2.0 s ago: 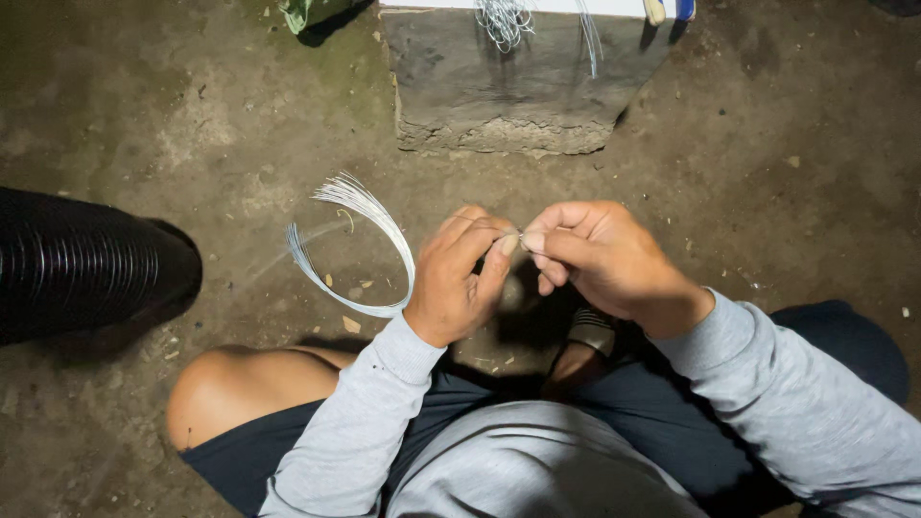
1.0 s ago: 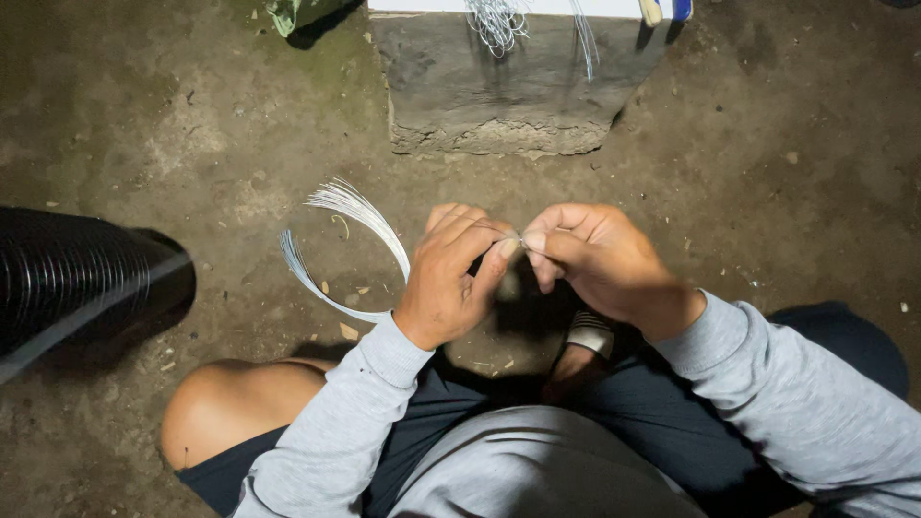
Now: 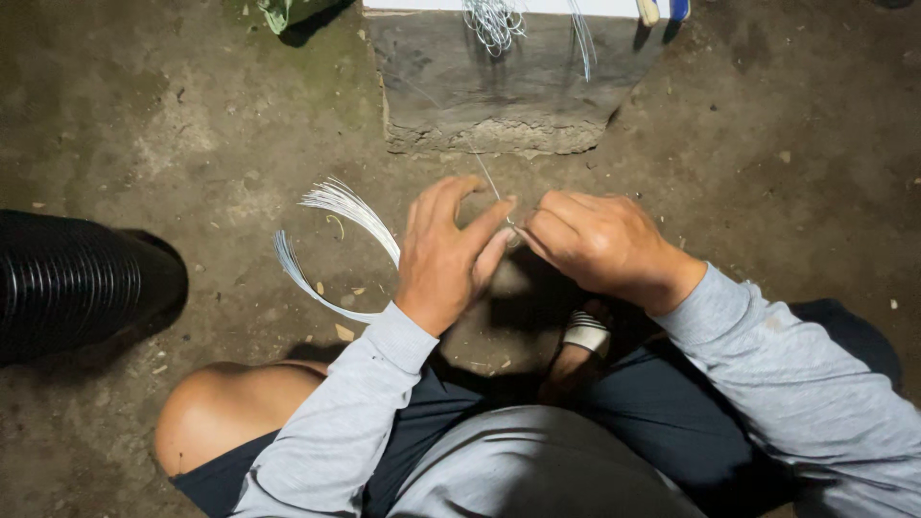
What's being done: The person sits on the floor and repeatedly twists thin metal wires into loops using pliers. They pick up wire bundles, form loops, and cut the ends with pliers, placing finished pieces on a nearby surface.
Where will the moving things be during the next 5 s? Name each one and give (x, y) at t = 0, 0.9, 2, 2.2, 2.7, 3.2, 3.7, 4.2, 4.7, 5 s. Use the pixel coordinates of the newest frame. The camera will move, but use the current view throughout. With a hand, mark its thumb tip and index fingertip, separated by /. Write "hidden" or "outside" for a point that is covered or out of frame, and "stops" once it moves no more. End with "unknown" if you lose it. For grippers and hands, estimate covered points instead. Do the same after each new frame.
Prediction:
thin wire strands with looped end: (486, 176) (651, 161) (450, 99) (435, 83) (438, 79) (562, 76) (602, 120) (625, 118) (597, 168) (591, 185)
left hand: (503, 238)/(502, 200) (472, 244)/(482, 228) (439, 208)/(447, 200) (435, 205)/(444, 194) (439, 206)/(447, 193) (449, 219)/(449, 206) (455, 227)/(458, 211) (485, 248)/(496, 227) (507, 265)/(531, 266) (516, 270)/(537, 282)
right hand: (529, 237)/(548, 233) (807, 61)/(806, 109) (633, 70)/(638, 59) (696, 83)/(684, 81) (912, 2)/outside (728, 15)/(724, 3) outside (757, 2)/(747, 14) (698, 34)/(698, 42) (689, 49)/(691, 58)

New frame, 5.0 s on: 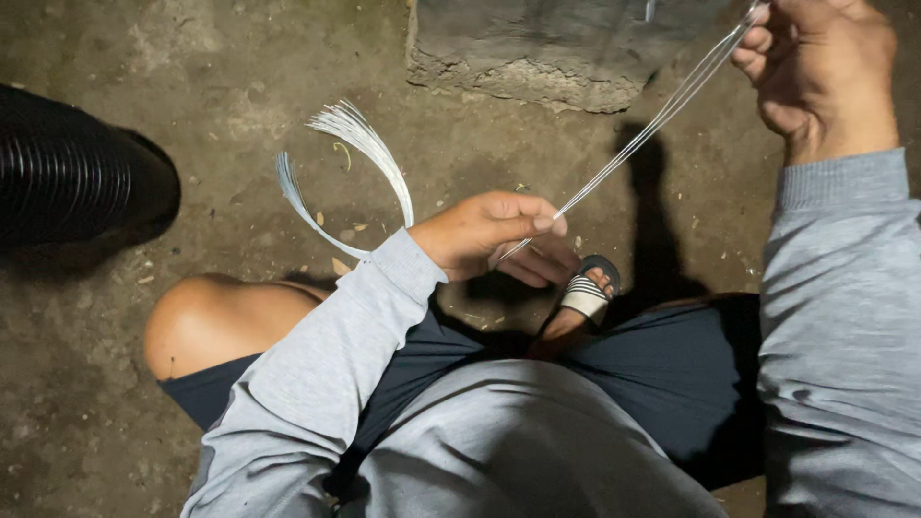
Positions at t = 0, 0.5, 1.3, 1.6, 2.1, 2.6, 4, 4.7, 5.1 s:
thin wire strands with looped end: (640, 138) (625, 145) (509, 67) (506, 58) (642, 70) (672, 91) (570, 135) (552, 126) (553, 121)
left hand: (546, 219)/(564, 235) (536, 212)/(553, 226) (494, 139)/(518, 142) (498, 144)/(518, 148) (512, 200)/(522, 213) (504, 227)/(508, 245) (543, 159)/(545, 139) (531, 144)/(531, 134) (529, 143)/(528, 132)
right hand: outside/(784, 5) outside/(764, 16) (493, 254)/(525, 215) (491, 233)/(514, 206) (729, 23)/outside outside (637, 118)/(605, 108) (603, 135)/(595, 134) (573, 148)/(577, 127)

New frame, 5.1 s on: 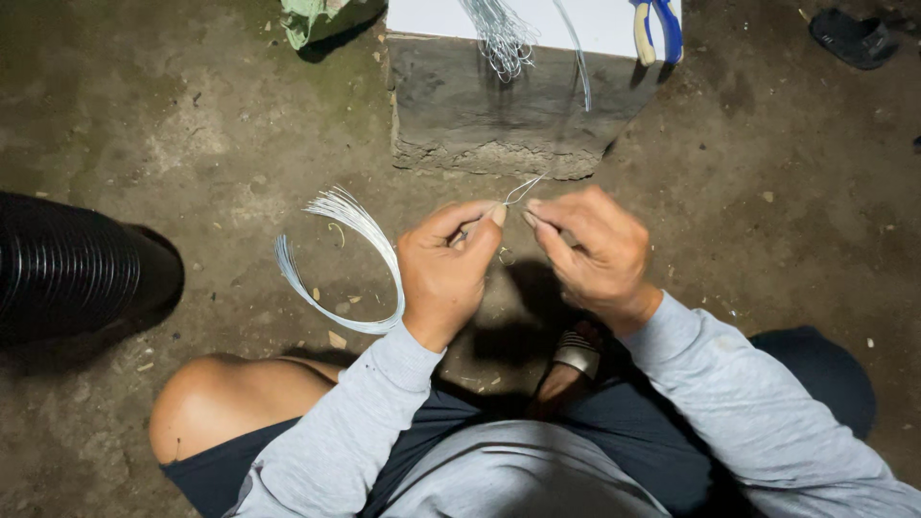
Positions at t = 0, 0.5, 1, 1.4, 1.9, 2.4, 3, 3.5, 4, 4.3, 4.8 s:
thin wire strands with looped end: (515, 197) (535, 240) (517, 217) (535, 244) (519, 218) (524, 207) (533, 237) (523, 218) (520, 215) (521, 221) (527, 258)
left hand: (498, 215)/(497, 206) (520, 251)/(523, 239) (502, 226)/(504, 215) (517, 252)/(523, 242) (506, 224)/(507, 214) (507, 217)/(508, 208) (517, 244)/(523, 238) (505, 233)/(507, 221) (503, 224)/(503, 215) (508, 230)/(508, 224) (512, 259)/(514, 253)
right hand: (534, 217)/(535, 201) (552, 233)/(556, 225) (524, 241)/(520, 235) (553, 231)/(547, 230) (530, 227)/(522, 227) (537, 227)/(543, 219) (539, 227)/(531, 231) (532, 239)/(519, 245) (534, 247)/(538, 228) (542, 246)/(529, 228) (526, 241)/(517, 248)

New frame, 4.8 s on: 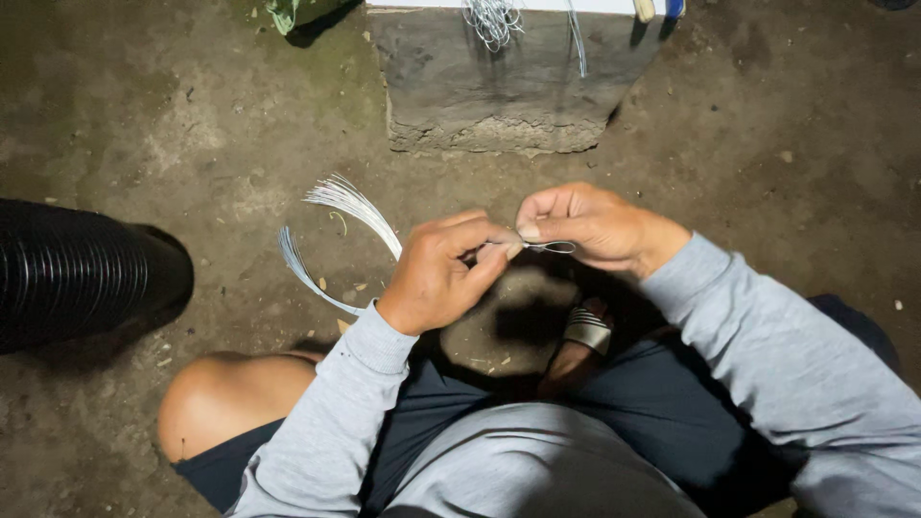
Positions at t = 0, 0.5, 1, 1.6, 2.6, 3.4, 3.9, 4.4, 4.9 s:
blue and cream handled pliers: (659, 9) (659, 9) (659, 9) (659, 9) (659, 9) outside outside outside (503, 224)
thin wire strands with looped end: (527, 243) (519, 221) (521, 236) (523, 232) (523, 236) (424, 173) (371, 102) (397, 105) (477, 103)
left hand: (510, 245)/(511, 238) (500, 235)/(506, 205) (503, 245)/(506, 242) (518, 251)/(513, 226) (514, 227)/(507, 247) (497, 215)/(497, 201) (444, 193)/(446, 178) (425, 190)/(419, 170) (433, 208)/(427, 183)
right hand: (526, 226)/(518, 233) (539, 227)/(532, 216) (545, 243)/(536, 229) (546, 238)/(542, 227) (546, 247)/(534, 234) (506, 225)/(506, 209) (640, 1)/outside outside (530, 250)/(537, 246)

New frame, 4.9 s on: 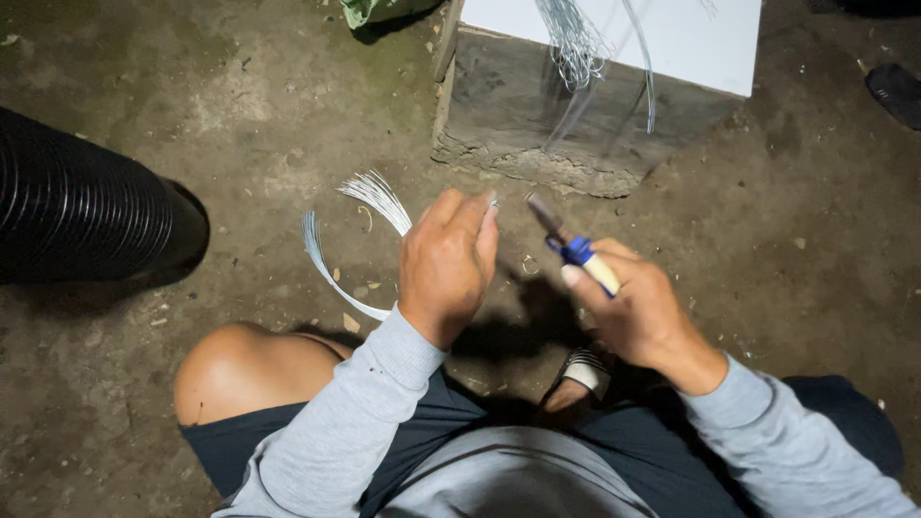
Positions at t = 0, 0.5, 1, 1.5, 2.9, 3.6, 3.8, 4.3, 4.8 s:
blue and cream handled pliers: (573, 249) (552, 255) (563, 249) (564, 257) (567, 257) (571, 259) (574, 260) (577, 246) (571, 252)
thin wire strands with looped end: (561, 127) (567, 136) (591, 140) (591, 147) (589, 131) (600, 135) (602, 127) stops
left hand: (493, 219)/(492, 193) (499, 232)/(496, 209) (504, 230)/(502, 212) (510, 230)/(508, 214) (511, 216)/(521, 218) (507, 221)/(525, 227) (509, 227)/(527, 231) (519, 222)/(516, 201) (513, 218)/(513, 208)
right hand: (569, 276)/(574, 274) (548, 281)/(556, 264) (555, 273)/(568, 270) (554, 283)/(563, 281) (552, 279)/(554, 256) (555, 278)/(554, 250) (560, 277)/(559, 253) (569, 266)/(574, 250) (557, 280)/(552, 253)

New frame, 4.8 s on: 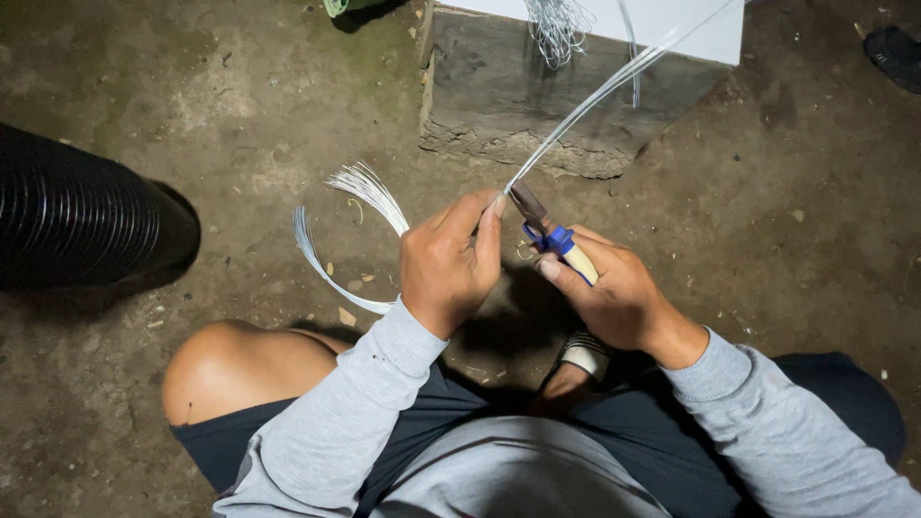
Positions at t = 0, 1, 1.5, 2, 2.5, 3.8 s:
blue and cream handled pliers: (557, 239) (554, 243) (634, 145) (697, 25) (687, 20) (703, 12)
thin wire strands with looped end: (584, 107) (572, 110) (546, 102) (493, 185) (483, 91) (624, 164)
left hand: (497, 207)/(496, 197) (494, 205)/(507, 206) (489, 199)/(507, 186) (474, 192)/(487, 186) (485, 200)/(492, 197) (512, 244)/(512, 237)
right hand: (545, 268)/(540, 241) (542, 267)/(547, 254) (620, 174)/(628, 186) (686, 52)/(717, 42) (675, 40)/(707, 20) (734, 61)/(701, 100)

